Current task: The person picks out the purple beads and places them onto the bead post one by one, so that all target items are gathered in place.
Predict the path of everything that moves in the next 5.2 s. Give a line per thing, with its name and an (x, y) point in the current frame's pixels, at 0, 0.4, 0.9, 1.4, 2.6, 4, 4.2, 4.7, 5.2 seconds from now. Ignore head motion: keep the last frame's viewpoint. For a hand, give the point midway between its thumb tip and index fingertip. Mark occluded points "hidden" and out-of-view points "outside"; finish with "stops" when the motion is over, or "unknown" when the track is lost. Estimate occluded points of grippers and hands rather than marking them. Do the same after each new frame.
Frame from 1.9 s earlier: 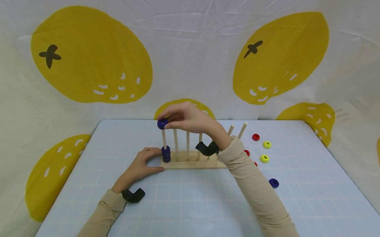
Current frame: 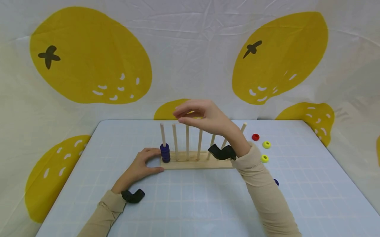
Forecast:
purple bead: (276, 182) (276, 182) (276, 182) (276, 182) (276, 182) (276, 182) (274, 183) (274, 180) (273, 175)
right hand: (176, 119) (189, 120) (213, 124) (238, 125) (277, 147) (271, 185) (271, 185) (270, 182) (270, 176)

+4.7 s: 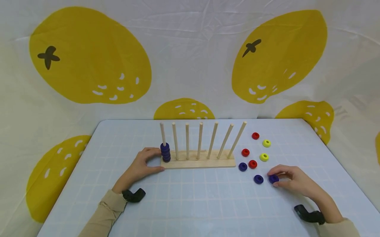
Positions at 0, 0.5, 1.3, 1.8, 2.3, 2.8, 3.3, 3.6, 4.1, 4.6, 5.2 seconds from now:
purple bead: (274, 178) (273, 173) (268, 165) (264, 157) (266, 144) (262, 127) (250, 115) (242, 108) (226, 101) (211, 97) (187, 97)
right hand: (270, 181) (270, 175) (265, 167) (263, 158) (265, 146) (262, 128) (249, 114) (241, 107) (225, 101) (209, 96) (183, 97)

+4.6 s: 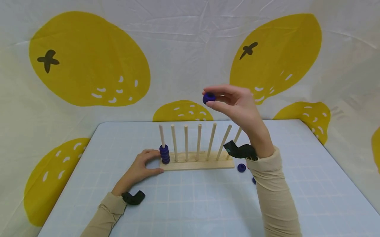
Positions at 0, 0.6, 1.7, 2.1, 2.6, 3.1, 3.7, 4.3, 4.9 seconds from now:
purple bead: (209, 99) (186, 99) (161, 114) (160, 121) (160, 125) (163, 144) stops
right hand: (207, 98) (181, 99) (160, 112) (158, 120) (157, 125) (158, 126) (158, 121) (174, 115) (195, 117)

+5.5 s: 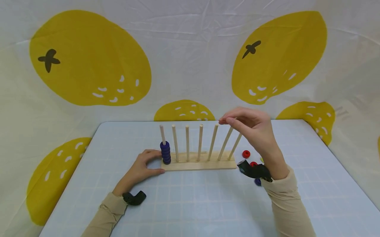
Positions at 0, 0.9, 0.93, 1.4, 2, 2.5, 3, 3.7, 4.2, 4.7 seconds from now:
purple bead: (258, 182) (258, 182) (258, 182) (258, 182) (258, 182) (259, 181) (259, 181) (260, 181) (261, 178) (260, 174)
right hand: (227, 122) (256, 135) (257, 136) (262, 150) (261, 168) (260, 182) (258, 184) (258, 183) (258, 181) (257, 176)

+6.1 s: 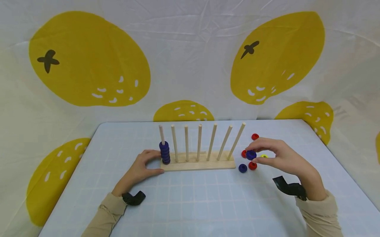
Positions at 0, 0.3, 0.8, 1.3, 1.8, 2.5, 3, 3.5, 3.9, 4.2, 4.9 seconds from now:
purple bead: (251, 155) (246, 150) (239, 145) (231, 137) (222, 132) (206, 123) (190, 118) (173, 117) (164, 113) (162, 116) (160, 127)
right hand: (251, 157) (246, 153) (239, 147) (231, 140) (222, 135) (205, 125) (189, 120) (171, 118) (162, 115) (160, 118) (158, 128)

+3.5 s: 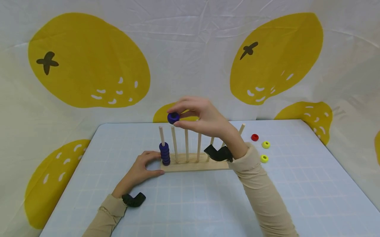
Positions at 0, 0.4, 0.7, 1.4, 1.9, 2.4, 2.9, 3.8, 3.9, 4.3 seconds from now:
purple bead: (173, 118) (164, 115) (162, 117) (160, 128) (161, 129) (163, 142) stops
right hand: (171, 119) (162, 116) (160, 119) (158, 129) (157, 130) (158, 130) (162, 121) (186, 113) (190, 112) (215, 112)

